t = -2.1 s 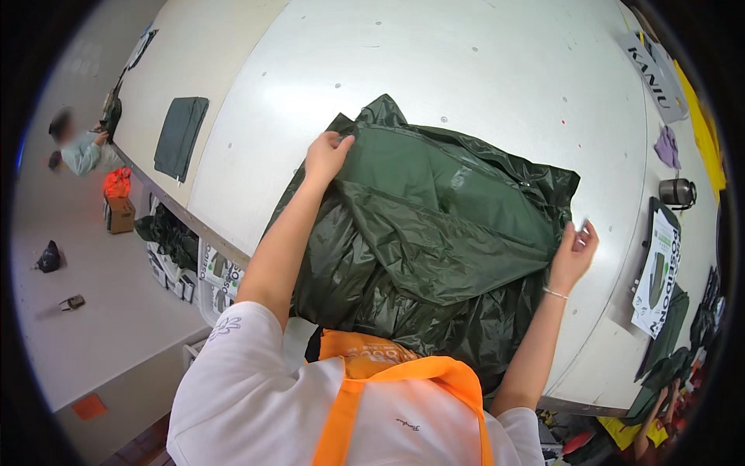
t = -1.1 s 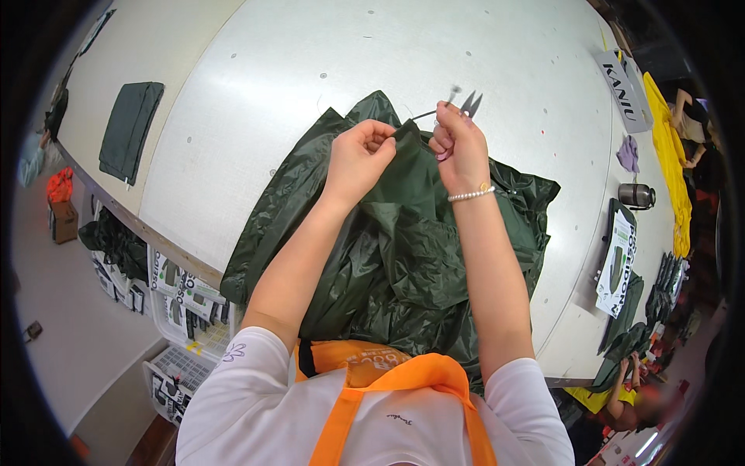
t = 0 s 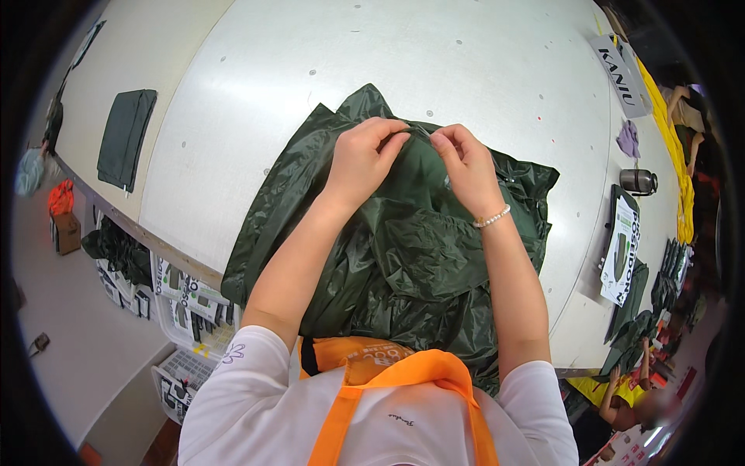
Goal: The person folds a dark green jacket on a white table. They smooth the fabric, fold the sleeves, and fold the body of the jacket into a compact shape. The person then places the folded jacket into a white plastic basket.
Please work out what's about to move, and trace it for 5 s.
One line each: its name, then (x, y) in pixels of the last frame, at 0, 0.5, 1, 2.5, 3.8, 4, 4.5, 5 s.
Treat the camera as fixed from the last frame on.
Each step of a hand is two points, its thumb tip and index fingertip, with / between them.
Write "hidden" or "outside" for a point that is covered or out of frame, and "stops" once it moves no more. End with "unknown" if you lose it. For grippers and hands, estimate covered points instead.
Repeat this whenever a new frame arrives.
dark green jacket: (390, 233) (389, 233) (388, 233) (409, 244) (417, 255) stops
pink thread snips: (430, 133) (428, 133) (419, 127) (557, 270) (553, 301) stops
left hand: (404, 135)/(402, 127) (401, 132)/(398, 126) (403, 132)/(402, 126) (307, 151)/(313, 150) (416, 254)/(435, 235) (421, 235)/(425, 234) (405, 261)/(406, 251) (408, 251)/(416, 240)
right hand: (432, 138)/(436, 142) (431, 141)/(437, 140) (423, 134)/(425, 137) (555, 270)/(560, 272) (418, 309)/(425, 276) (423, 265)/(427, 258) (426, 258)/(435, 244) (426, 232)/(431, 230)

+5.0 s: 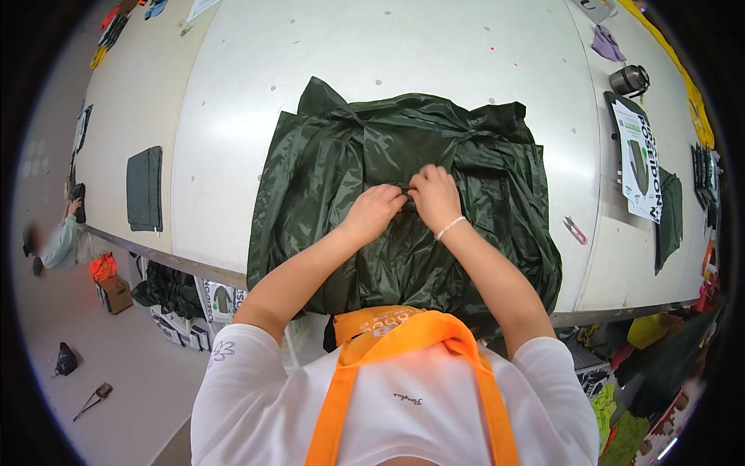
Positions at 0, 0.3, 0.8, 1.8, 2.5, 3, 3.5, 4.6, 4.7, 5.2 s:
dark green jacket: (403, 210) (405, 208) (407, 207) (414, 201) (405, 194) (416, 197) (422, 195) (428, 193) stops
left hand: (399, 211)/(403, 199) (399, 181)/(402, 172) (398, 166)/(399, 154) (369, 92)/(365, 78) (414, 123)/(419, 103) (451, 127)/(458, 105) (482, 117)/(463, 114) (394, 94)/(388, 100) (397, 96)/(390, 101) (398, 100)/(391, 105)
right hand: (410, 188)/(414, 185) (408, 178)/(411, 174) (412, 163)/(412, 159) (410, 131)/(412, 123) (425, 98)/(433, 97) (481, 119)/(484, 104) (484, 115)/(484, 110) (504, 108)/(505, 109) stops

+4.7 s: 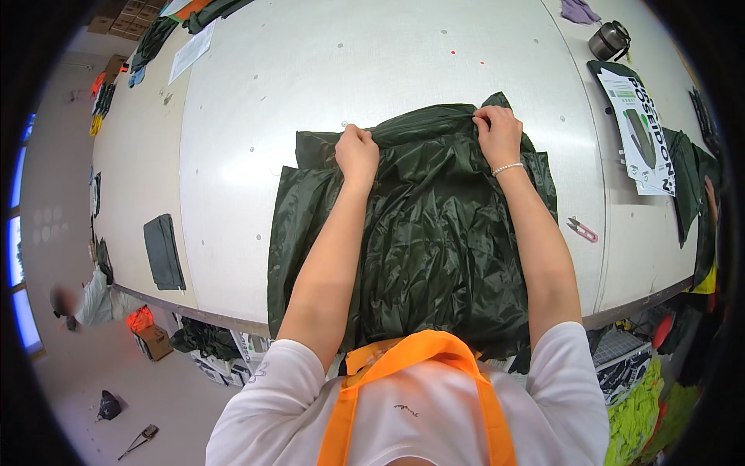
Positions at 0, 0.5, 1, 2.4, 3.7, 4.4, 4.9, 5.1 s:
dark green jacket: (417, 227) (416, 225) (420, 228) (421, 289) (426, 308) (422, 295) stops
pink thread snips: (582, 230) (582, 230) (582, 230) (370, 330) (360, 367) (384, 340) (395, 320) (406, 313)
left hand: (367, 133)/(362, 139) (370, 136)/(364, 143) (351, 142)/(343, 141) (358, 296)/(349, 285) (380, 326)/(384, 326) (374, 339)/(370, 348) (370, 325)/(364, 339) (378, 325)/(370, 335)
right hand: (478, 117)/(479, 118) (477, 118)/(478, 119) (497, 123)/(497, 119) (369, 284)/(370, 273) (350, 332)/(367, 287) (377, 333)/(392, 319) (382, 303)/(394, 304) (395, 286)/(409, 304)

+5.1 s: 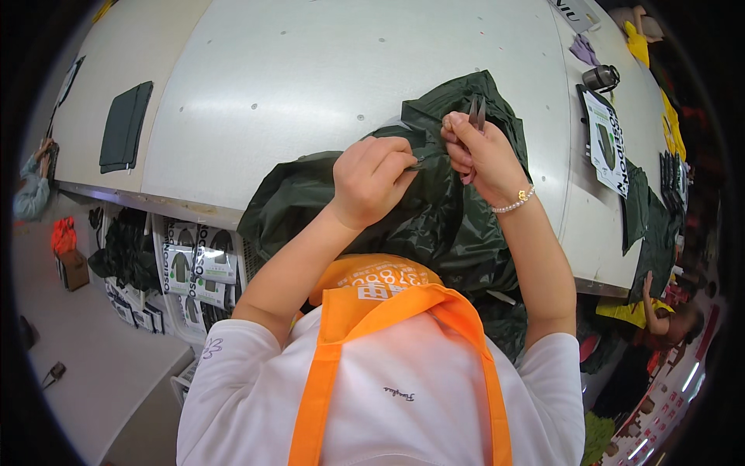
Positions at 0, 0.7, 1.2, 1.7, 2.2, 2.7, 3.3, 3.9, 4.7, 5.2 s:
dark green jacket: (407, 204) (410, 204) (411, 207) (431, 190) (415, 182) (432, 185) (430, 181) (434, 177) (438, 176) (443, 172)
pink thread snips: (476, 115) (456, 142) (441, 161) (570, 125) (518, 103) (555, 105) (533, 102) (551, 100) (563, 96) (563, 93)
left hand: (409, 163)/(412, 156) (425, 148)/(422, 151) (430, 147)/(425, 151) (199, 174)/(202, 175) (328, 258)/(312, 270) (489, 124)/(484, 101) (484, 94)/(479, 103) (500, 81)/(495, 92) (505, 84)/(502, 89) (514, 87)/(512, 93)
right hand: (451, 113)/(452, 140) (451, 147)/(457, 141) (457, 164)/(467, 157) (546, 127)/(552, 130) (495, 102)/(501, 100) (534, 108)/(529, 112) (505, 110)/(508, 111) (508, 106)/(513, 101) (534, 107)/(535, 107) (530, 103)/(530, 106)

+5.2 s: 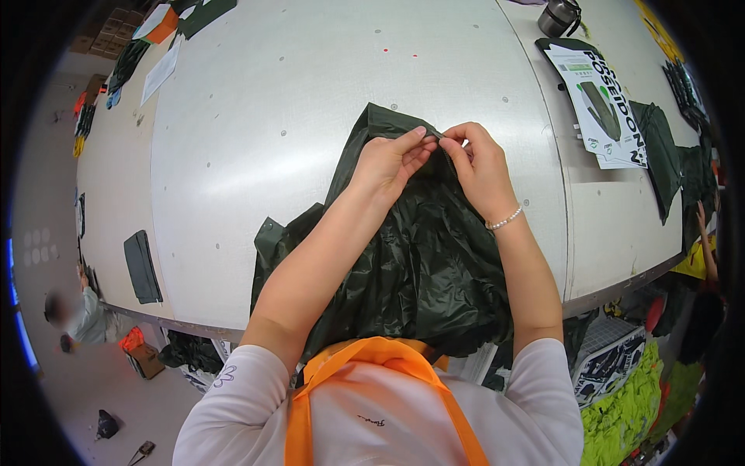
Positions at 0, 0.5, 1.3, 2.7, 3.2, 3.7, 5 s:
dark green jacket: (398, 248) (398, 248) (373, 248) outside outside (165, 388) (311, 231)
pink thread snips: (449, 140) (451, 141) (580, 205) stops
left hand: (419, 129)/(424, 134) (419, 128)/(425, 135) (391, 225)/(390, 219) outside unknown
right hand: (446, 141)/(451, 142) (450, 142)/(455, 141) (444, 224)/(443, 205) unknown

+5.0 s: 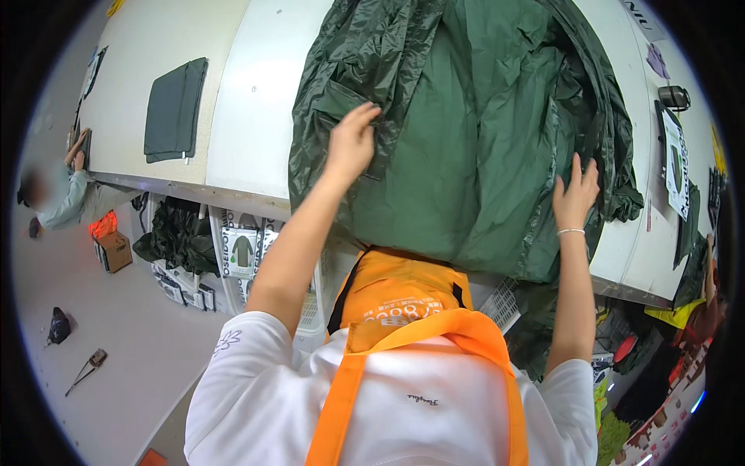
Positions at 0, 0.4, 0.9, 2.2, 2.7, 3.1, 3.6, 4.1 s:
dark green jacket: (466, 128) (450, 133) (497, 154) (485, 150) (484, 143) (475, 150) (475, 163) (461, 113)
left hand: (368, 128)/(375, 109) (297, 153)/(305, 156) (397, 180)/(415, 178) (495, 202)/(495, 202) (493, 201)/(492, 204) (477, 209)/(478, 209) (475, 213)/(476, 217) (471, 233)/(464, 242)
right hand: (564, 176)/(578, 154) (358, 161)/(370, 161) (423, 175)/(431, 175) (511, 224)/(504, 235) (487, 233)/(494, 234) (493, 236)/(488, 235) (487, 227)/(485, 227) (484, 234)/(489, 233)

